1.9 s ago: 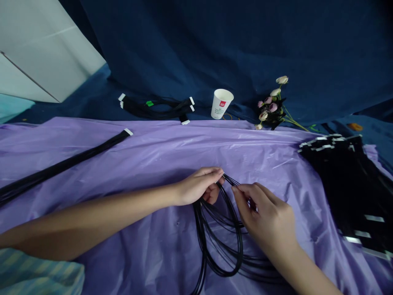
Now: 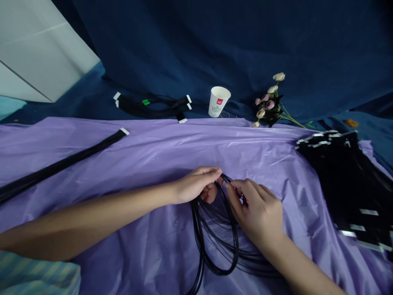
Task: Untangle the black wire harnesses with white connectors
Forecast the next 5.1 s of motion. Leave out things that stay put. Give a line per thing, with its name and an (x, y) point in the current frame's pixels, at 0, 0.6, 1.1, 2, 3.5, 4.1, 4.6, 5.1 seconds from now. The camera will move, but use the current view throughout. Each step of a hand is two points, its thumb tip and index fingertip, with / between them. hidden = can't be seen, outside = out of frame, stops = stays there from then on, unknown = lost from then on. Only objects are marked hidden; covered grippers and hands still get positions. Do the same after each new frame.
black wire harness with white connectors: (219, 226) (221, 216) (221, 213) (222, 213) (222, 214) (221, 214) (221, 216) (219, 224)
left hand: (222, 168)/(222, 185) (217, 162)/(218, 177) (215, 162)/(218, 175) (215, 160)/(218, 174) (215, 163)/(219, 178) (215, 163)/(218, 178) (218, 165)/(220, 180) (224, 171)/(223, 188)
right hand: (230, 186)/(232, 190) (241, 230)/(245, 243) (229, 232)/(234, 244) (257, 199)/(249, 197) (243, 193)/(242, 197) (241, 194)/(240, 198) (242, 192)/(240, 194) (231, 194)/(229, 193)

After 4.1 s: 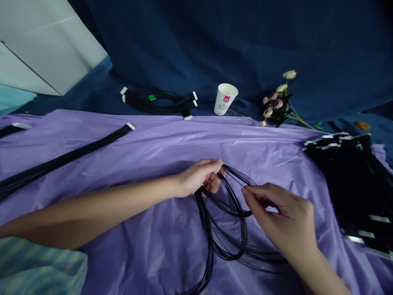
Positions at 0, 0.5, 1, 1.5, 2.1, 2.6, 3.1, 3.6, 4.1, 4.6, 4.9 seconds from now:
black wire harness with white connectors: (226, 211) (226, 214) (223, 222) (223, 223) (224, 211) (226, 211) (226, 215) stops
left hand: (221, 160)/(224, 175) (224, 163)/(226, 178) (230, 169)/(229, 186) (230, 170)/(229, 186) (225, 161)/(225, 179) stops
right hand: (247, 193)/(247, 196) (248, 191)/(246, 193) (236, 193)/(235, 191) (236, 193)/(234, 188) (224, 219)/(217, 224) (222, 227)/(212, 229) (240, 236)/(241, 251) (333, 180)/(318, 175) (247, 193)/(249, 197) (245, 191)/(246, 196) (246, 189)/(248, 199)

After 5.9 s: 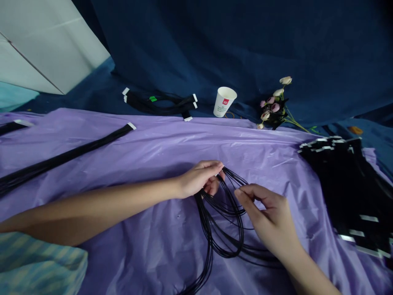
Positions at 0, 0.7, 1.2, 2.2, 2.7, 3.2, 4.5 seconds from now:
black wire harness with white connectors: (225, 213) (222, 219) (223, 214) (224, 204) (224, 206) stops
left hand: (224, 162)/(224, 179) (228, 169)/(226, 186) (224, 163)/(224, 179) (220, 157)/(222, 172) (222, 160)/(224, 176) stops
right hand: (237, 191)/(237, 201) (238, 187)/(236, 191) (244, 193)/(246, 189) (216, 215)/(209, 213) (217, 211)/(213, 213) (224, 210)/(222, 209) (250, 196)/(251, 201)

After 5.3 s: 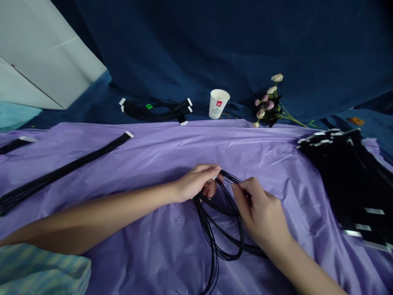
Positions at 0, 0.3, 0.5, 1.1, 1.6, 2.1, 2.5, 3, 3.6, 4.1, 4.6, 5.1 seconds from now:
right hand: (237, 188)/(239, 194) (233, 185)/(237, 192) (231, 185)/(236, 192) (229, 187)/(235, 196) (228, 188)/(235, 200) (229, 189)/(233, 199) (227, 187)/(234, 195) (226, 188)/(233, 195) (228, 197)/(233, 199) (222, 220)/(214, 212) (218, 219)/(200, 214) (218, 223)/(200, 216)

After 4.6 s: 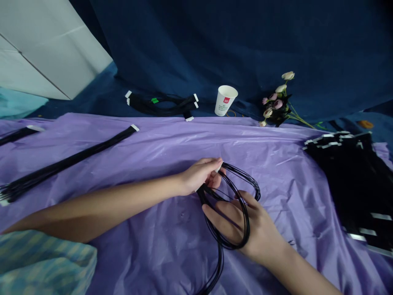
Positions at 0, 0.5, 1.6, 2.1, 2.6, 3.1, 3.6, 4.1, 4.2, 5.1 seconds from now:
right hand: (224, 216)/(206, 209) (225, 220)/(206, 211) (222, 212)/(204, 206) (219, 210)/(202, 205) (222, 211)/(205, 204) (221, 214)/(208, 204) (221, 215)/(212, 210) (261, 210)/(262, 207) (289, 191)/(288, 185) (262, 189)/(265, 198)

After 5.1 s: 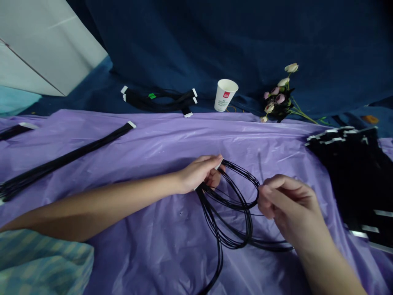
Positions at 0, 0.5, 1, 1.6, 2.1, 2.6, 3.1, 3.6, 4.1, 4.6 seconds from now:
black wire harness with white connectors: (228, 206) (227, 207) (228, 207) (227, 208) (227, 207) (228, 208) (228, 208) (227, 209) (225, 212) (225, 214)
left hand: (223, 156)/(224, 170) (224, 157)/(225, 173) (225, 157)/(225, 174) (225, 157)/(225, 174) (224, 156)/(225, 173) (223, 157)/(225, 173) (225, 158)/(225, 173) (225, 158)/(226, 174) (229, 162)/(229, 180) (229, 165)/(228, 182)
right hand: (262, 187)/(265, 196) (240, 192)/(240, 200) (238, 191)/(238, 199) (242, 183)/(241, 191) (246, 191)/(242, 193) (245, 192)/(242, 192) (247, 193)/(242, 190) (246, 192)/(243, 189) (242, 188)/(241, 187) (241, 188)/(238, 186)

